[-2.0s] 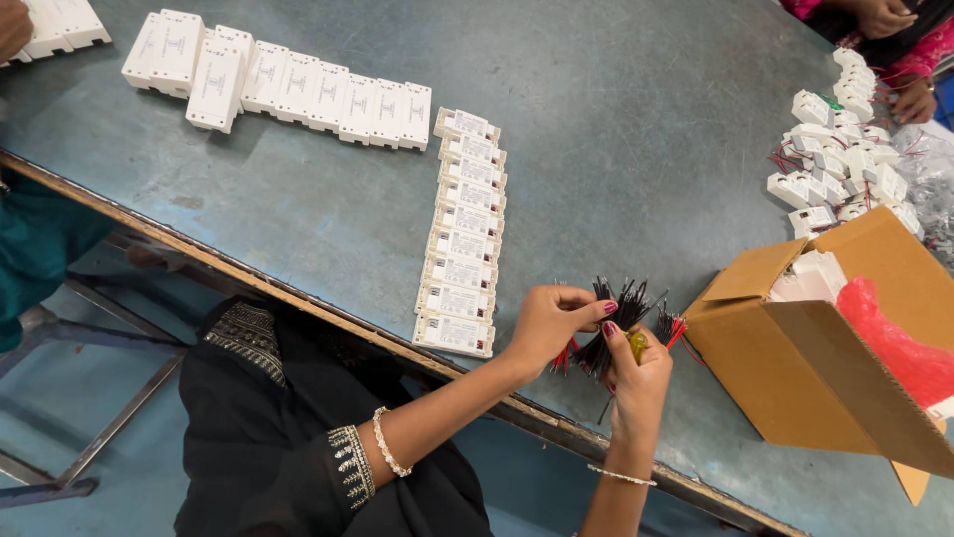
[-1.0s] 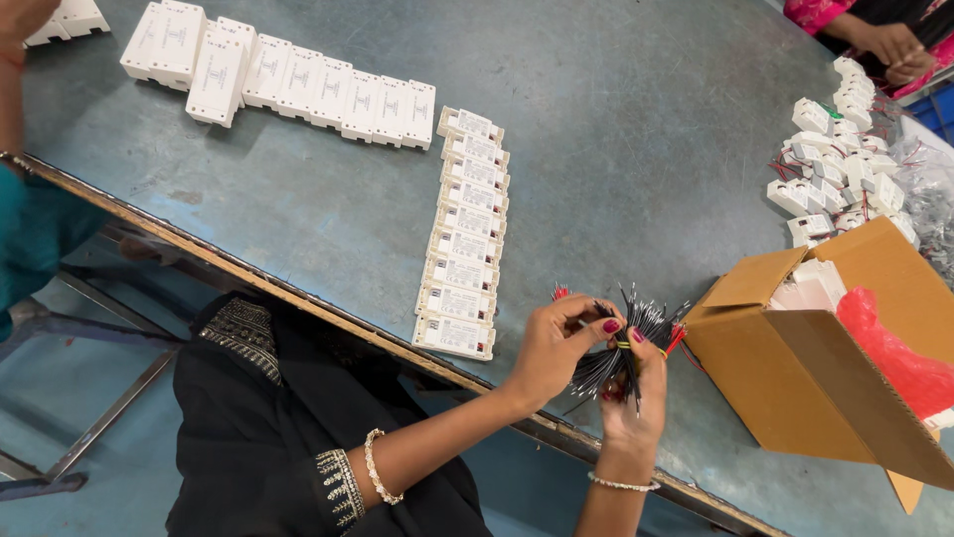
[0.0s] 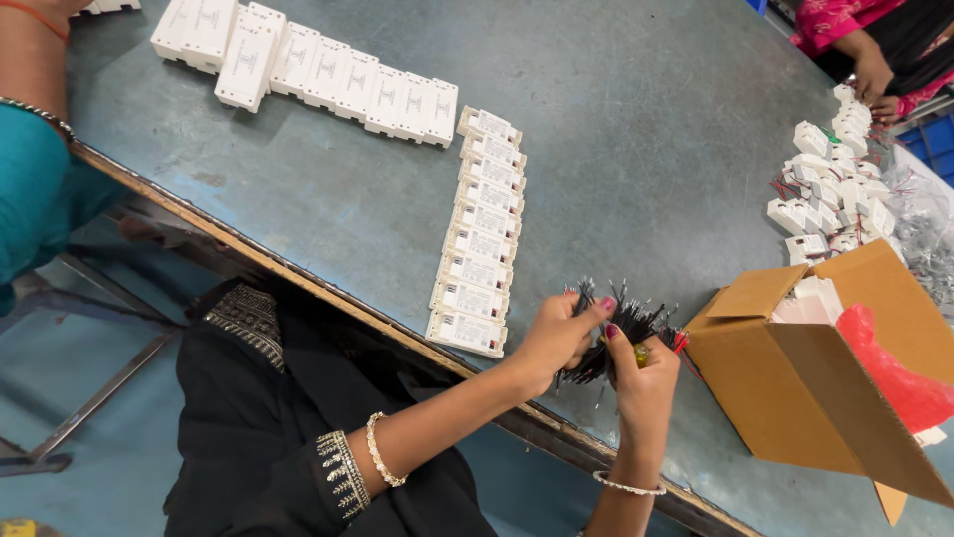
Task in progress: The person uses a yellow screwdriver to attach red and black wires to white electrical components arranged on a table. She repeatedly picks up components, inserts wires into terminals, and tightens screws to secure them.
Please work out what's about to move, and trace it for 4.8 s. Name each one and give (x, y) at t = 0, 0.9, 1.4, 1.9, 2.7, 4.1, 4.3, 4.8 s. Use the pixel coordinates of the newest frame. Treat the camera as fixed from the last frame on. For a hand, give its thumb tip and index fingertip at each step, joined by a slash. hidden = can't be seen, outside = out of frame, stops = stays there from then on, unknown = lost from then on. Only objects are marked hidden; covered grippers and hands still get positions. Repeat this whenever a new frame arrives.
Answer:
yellow screwdriver: (642, 355) (604, 344) (649, 327) (598, 325) (513, 323) (496, 321) stops
banded bundle of black wires: (614, 331) (581, 328) (630, 359) (617, 351) (594, 336) stops
small bunch of loose black wires: (542, 241) (531, 294) (397, 202) (412, 275) (408, 285) (419, 298) (419, 299) (424, 307)
left hand: (603, 304)/(600, 325) (546, 283)/(565, 301) (403, 176)/(417, 208) (426, 286)/(423, 280) (422, 292)/(420, 284) (430, 317)/(431, 305) (430, 319)/(429, 306) (436, 324)/(432, 311)
right hand: (618, 331)/(610, 345) (575, 320)/(575, 331) (627, 327)/(650, 330) (652, 293)/(625, 342) (570, 289)/(544, 337) (557, 292)/(530, 337) (544, 293)/(522, 339) (541, 292)/(523, 338)

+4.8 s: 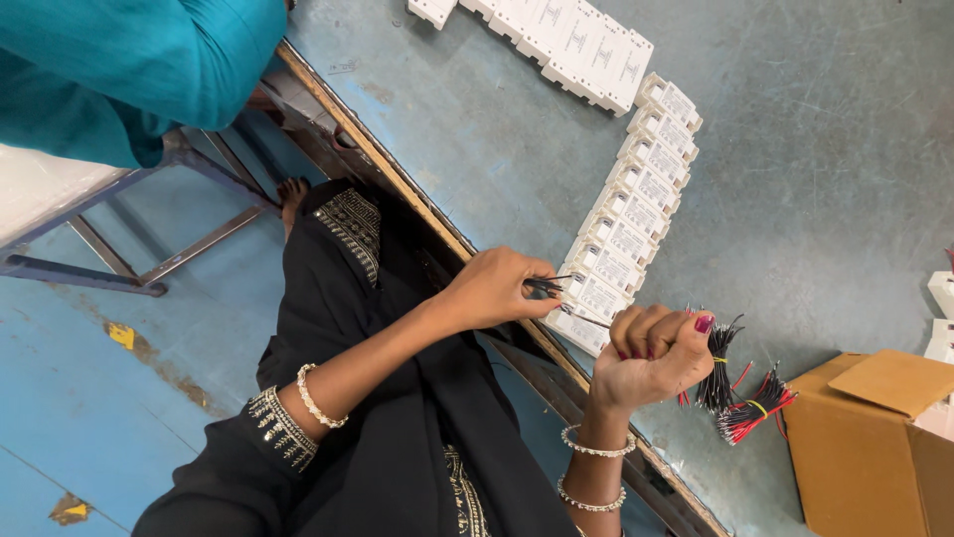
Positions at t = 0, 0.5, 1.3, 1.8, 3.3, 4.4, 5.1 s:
yellow screwdriver: (635, 333) (634, 334) (668, 311) (662, 292) (652, 293) (684, 279) (667, 266)
small bunch of loose black wires: (544, 285) (546, 288) (546, 178) (564, 235) (563, 259) (588, 208) (585, 220)
left hand: (554, 307)/(550, 290) (553, 305)/(556, 286) (541, 190)/(553, 193) (572, 263)/(563, 254) (567, 284)/(562, 275) (589, 218)/(591, 211) (580, 251)/(572, 244)
right hand: (709, 323)/(661, 360) (705, 322)/(658, 359) (764, 289)/(711, 328) (738, 250)/(692, 298) (715, 256)/(675, 301) (775, 253)/(722, 291) (735, 228)/(692, 274)

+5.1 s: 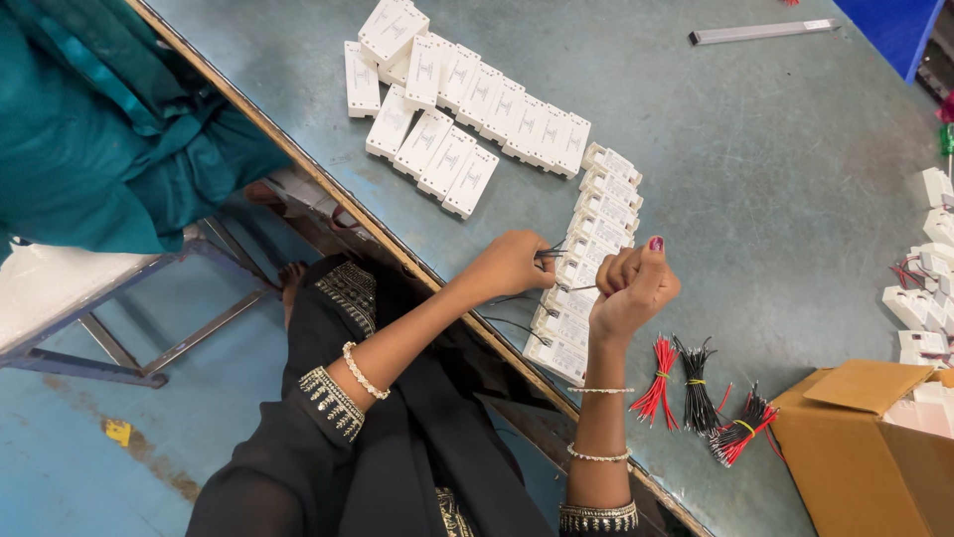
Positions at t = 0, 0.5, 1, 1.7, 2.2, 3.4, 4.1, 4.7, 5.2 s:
yellow screwdriver: (614, 282) (615, 282) (629, 255) (621, 239) (625, 237) (646, 233) (644, 232) (640, 227) (636, 223)
small bunch of loose black wires: (549, 255) (556, 265) (537, 220) (546, 227) (554, 230) (552, 233) (560, 212) stops
left hand: (547, 282)/(540, 277) (554, 289)/(547, 285) (530, 225)/(529, 244) (552, 246)/(549, 245) (560, 255)/(555, 250) (565, 236)/(561, 253) (571, 224)/(561, 222) (572, 229)/(568, 229) (573, 230)/(567, 228)
right hand: (661, 243)/(637, 288) (661, 241)/(640, 285) (679, 207)/(662, 252) (657, 187)/(645, 234) (662, 187)/(646, 234) (694, 200)/(664, 238) (685, 199)/(660, 237) (676, 196)/(654, 235) (675, 185)/(654, 227)

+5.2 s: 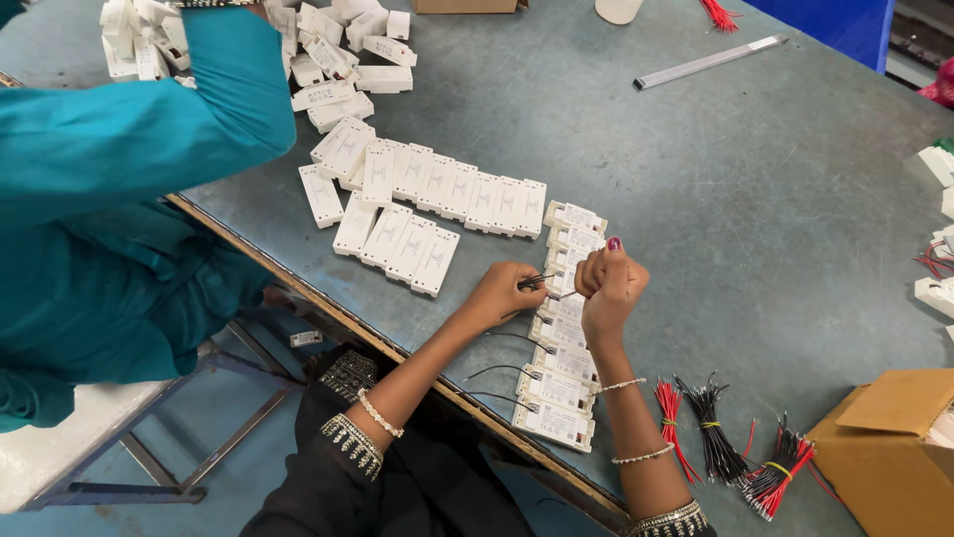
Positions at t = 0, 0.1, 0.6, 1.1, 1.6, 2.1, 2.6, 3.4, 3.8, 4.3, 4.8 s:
yellow screwdriver: (590, 286) (589, 287) (597, 282) (612, 275) hidden hidden hidden hidden hidden hidden (578, 179)
small bunch of loose black wires: (531, 280) (531, 282) (532, 282) (529, 271) (504, 241) (507, 242) (502, 234) (498, 237) (495, 230) stops
single black wire: (496, 395) (496, 395) (496, 395) (496, 395) (496, 395) (496, 395) (496, 395) (522, 348) (528, 317) (526, 309) (526, 309)
single black wire: (502, 365) (502, 365) (502, 365) (502, 365) (502, 365) (502, 365) (502, 365) (528, 322) (530, 291) stops
single black wire: (519, 336) (519, 336) (519, 336) (519, 336) (519, 336) (519, 336) (519, 336) (533, 292) (535, 264) (535, 257) (535, 257)
single black wire: (524, 304) (524, 304) (524, 304) (524, 304) (524, 304) (524, 304) (524, 304) (531, 268) (531, 239) stops
single black wire: hidden hidden hidden hidden (537, 272) (537, 272) (537, 272) (534, 251) (531, 220) stops
white labelled component: (553, 424) (553, 424) (553, 424) (553, 424) (553, 424) (553, 424) (553, 424) (583, 364) (586, 329) (585, 320) (585, 320)
white labelled component: (556, 392) (556, 392) (556, 392) (556, 392) (556, 392) (556, 392) (556, 392) (581, 336) (581, 304) (580, 294) (580, 294)
white labelled component: (563, 362) (563, 362) (563, 362) (563, 362) (563, 362) (563, 362) (563, 362) (585, 311) (584, 278) (584, 270) (584, 270)
white labelled component: (560, 334) (560, 334) (560, 334) (560, 334) (560, 334) (560, 334) (560, 334) (574, 285) (572, 254) (572, 246) (572, 246)
white labelled component: (562, 309) (562, 309) (562, 309) (562, 309) (562, 309) (562, 309) (562, 309) (575, 261) (572, 231) stops
set of three white components: (568, 261) (568, 261) (568, 261) (568, 261) (582, 249) (584, 249) (597, 230) (571, 432) (579, 393) (585, 378) (585, 378)
white labelled component: (575, 218) (575, 218) (575, 218) (575, 218) (575, 218) (575, 218) (575, 218) (575, 218) (575, 218) (575, 218) (529, 154)
left hand: (543, 295)/(539, 293) (544, 296)/(540, 293) (542, 293)/(535, 290) (538, 276)/(531, 276) (497, 227)/(511, 245) (501, 232)/(511, 250) (497, 225)/(503, 242) stops
right hand: (618, 243)/(611, 286) (618, 242)/(611, 286) (625, 241)/(617, 283) (646, 231)/(641, 272) (582, 272)/(585, 211) (580, 283)/(584, 216) (587, 256)/(607, 183) (568, 493)/(562, 371) (576, 454)/(563, 357) (599, 212)/(601, 181) (572, 179)/(582, 153)

